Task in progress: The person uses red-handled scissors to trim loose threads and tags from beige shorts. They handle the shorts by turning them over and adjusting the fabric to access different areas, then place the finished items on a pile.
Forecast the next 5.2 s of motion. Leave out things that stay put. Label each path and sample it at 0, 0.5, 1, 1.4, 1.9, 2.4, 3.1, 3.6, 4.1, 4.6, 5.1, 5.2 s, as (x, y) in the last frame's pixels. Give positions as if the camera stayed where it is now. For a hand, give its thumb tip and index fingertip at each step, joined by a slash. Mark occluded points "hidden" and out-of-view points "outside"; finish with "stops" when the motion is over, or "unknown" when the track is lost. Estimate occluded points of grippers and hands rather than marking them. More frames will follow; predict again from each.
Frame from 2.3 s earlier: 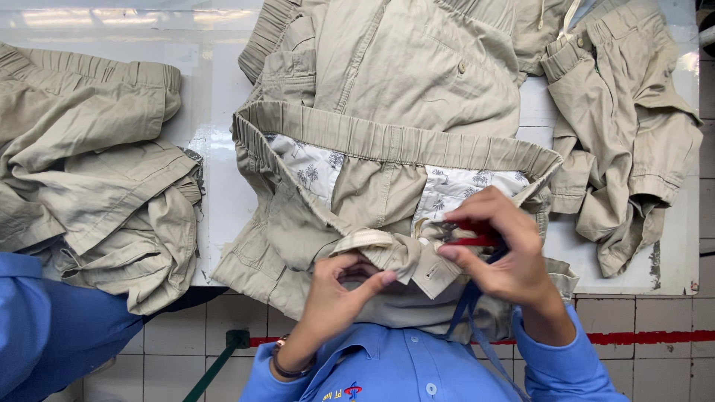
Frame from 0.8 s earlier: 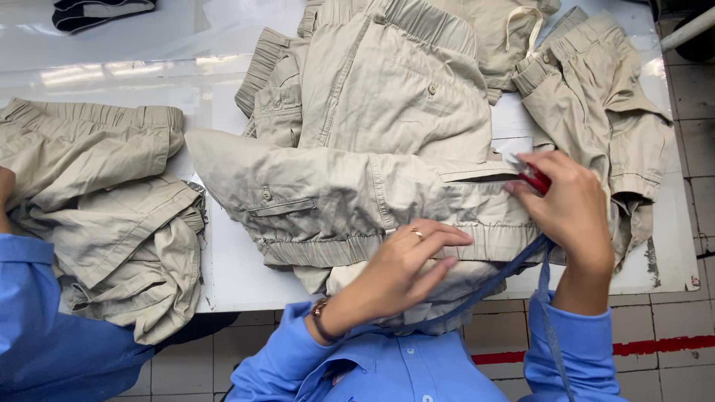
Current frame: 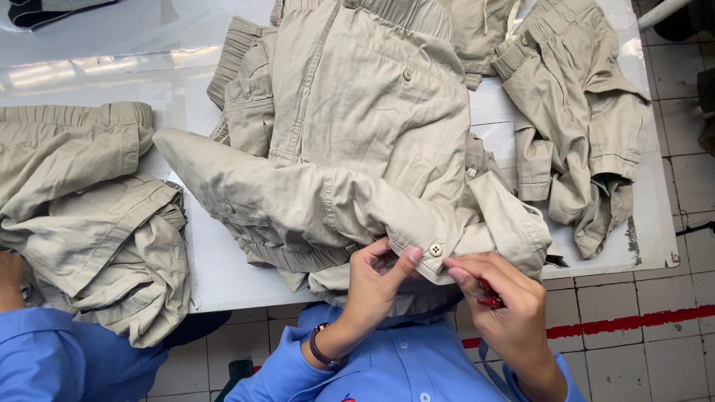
red-handled thread snips: (488, 295) (471, 266) (477, 273) (465, 288) (466, 264) (447, 292) (458, 276) (458, 274) (458, 272) (445, 277) (456, 276) (465, 275)
left hand: (418, 255)/(422, 254) (423, 267)/(419, 259) (431, 264)/(427, 265) (421, 255)/(416, 256) (399, 255)/(394, 245) (406, 267)/(396, 255) (405, 269)/(395, 246) (404, 268)/(394, 244) (411, 277)/(397, 244) (420, 292)/(397, 238) stops
right hand: (450, 276)/(445, 269) (432, 262)/(439, 264) (447, 263)/(452, 269) (439, 276)/(429, 260) (442, 250)/(438, 234) (436, 286)/(432, 262) (434, 284)/(442, 263) (434, 282)/(439, 260) (437, 279)/(442, 260) (432, 289)/(439, 266) (437, 283)/(441, 261) (439, 278)/(445, 260)

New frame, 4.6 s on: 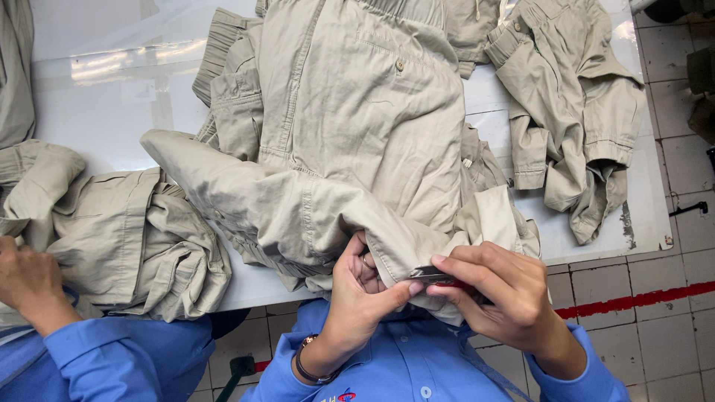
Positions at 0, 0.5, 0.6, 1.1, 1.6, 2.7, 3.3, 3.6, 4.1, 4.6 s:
beige cargo shorts: (352, 223) (354, 223) (354, 224) (354, 224) (354, 228) (339, 228) (344, 230) (343, 230) (349, 233) (347, 238)
red-handled thread snips: (445, 277) (456, 276) (465, 275) (442, 266) (457, 295) (436, 236) (428, 250) (430, 253) (460, 267) (464, 273)
left hand: (420, 293)/(394, 238) (419, 291)/(394, 240) (418, 290)/(393, 242) (411, 285)/(396, 241) (393, 280)/(386, 255) (379, 263)/(369, 259) (383, 263)/(364, 261) (383, 268)/(352, 263) (377, 283)/(357, 293) (372, 291)/(357, 300)
right hand: (432, 290)/(438, 266) (436, 284)/(440, 261) (439, 279)/(445, 261) (437, 276)/(444, 259) (436, 285)/(428, 265) (397, 251)/(424, 211) (412, 259)/(429, 239) (415, 263)/(431, 244) (434, 287)/(447, 248) (441, 282)/(457, 262)

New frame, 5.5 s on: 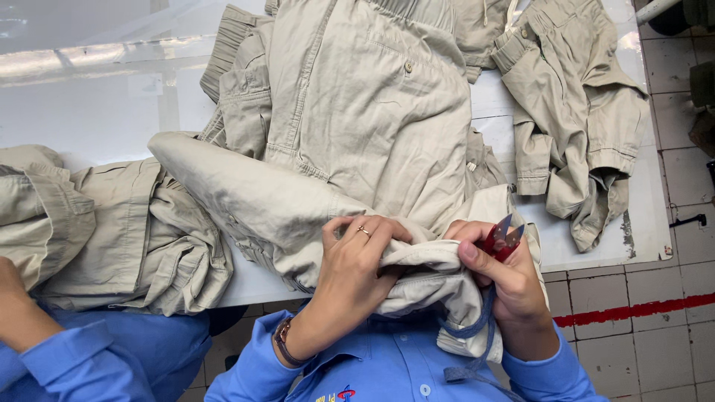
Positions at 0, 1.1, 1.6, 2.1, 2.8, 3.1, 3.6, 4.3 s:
red-handled thread snips: (503, 240) (469, 231) (479, 239) (463, 319) (518, 302) (486, 285) (473, 279) (458, 292)
left hand: (388, 275)/(402, 236) (382, 268)/(359, 236) (382, 308)/(384, 316) (379, 293)/(372, 319) (380, 295)/(362, 320) (378, 295)/(362, 316) (422, 304)/(406, 303) (407, 300)/(383, 328)
right hand: (463, 251)/(456, 264) (433, 239)/(433, 251) (445, 241)/(442, 249) (422, 297)/(423, 277) (455, 286)/(461, 277) (457, 280)/(456, 292) (426, 273)/(423, 277) (438, 303)/(461, 281)

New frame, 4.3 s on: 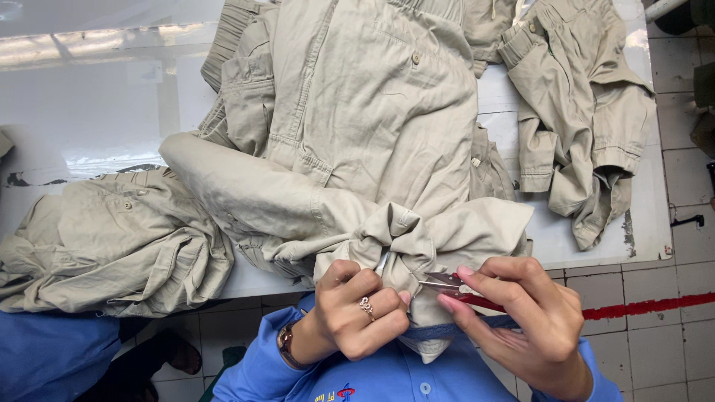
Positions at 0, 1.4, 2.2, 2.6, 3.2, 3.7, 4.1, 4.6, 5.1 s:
beige cargo shorts: (357, 234) (360, 236) (352, 239) (350, 247) (348, 246) (342, 246) (335, 249) (338, 247) (341, 247)
red-handled thread snips: (464, 289) (458, 295) (479, 259) (458, 317) (468, 243) (464, 277) (456, 246) (460, 225) (439, 331)
left hand: (412, 296)/(386, 324) (407, 297)/(391, 315) (344, 327)/(343, 328) (346, 309)/(345, 256) (343, 309)/(365, 273) (388, 306)/(367, 269) (408, 291)/(373, 263) (396, 291)/(371, 261) (390, 295)/(380, 271)
right hand: (442, 300)/(466, 278) (447, 305)/(459, 285) (438, 252)/(440, 244) (426, 288)/(437, 293) (435, 260)/(427, 251) (422, 284)/(422, 275) (430, 270)/(424, 264) (442, 247)/(438, 248) (419, 306)/(409, 291)

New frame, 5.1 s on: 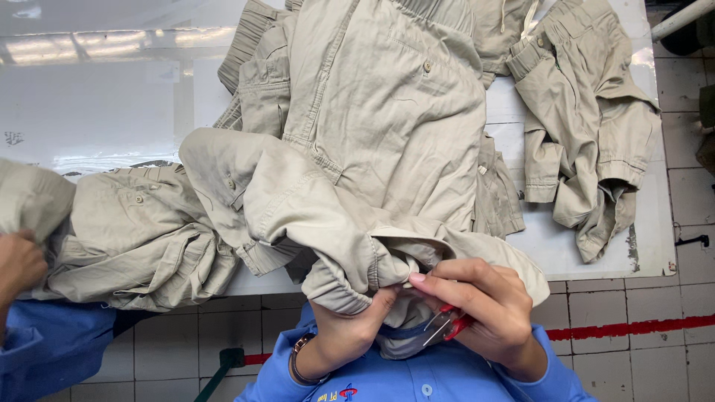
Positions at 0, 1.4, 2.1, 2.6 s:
red-handled thread snips: (447, 323) (486, 299) (458, 292) (482, 280)
left hand: (397, 291)/(388, 267) (415, 292)/(393, 271) stops
right hand: (428, 298)/(418, 283) (446, 299)/(452, 284) (438, 307)/(449, 277) (440, 271)/(447, 274)

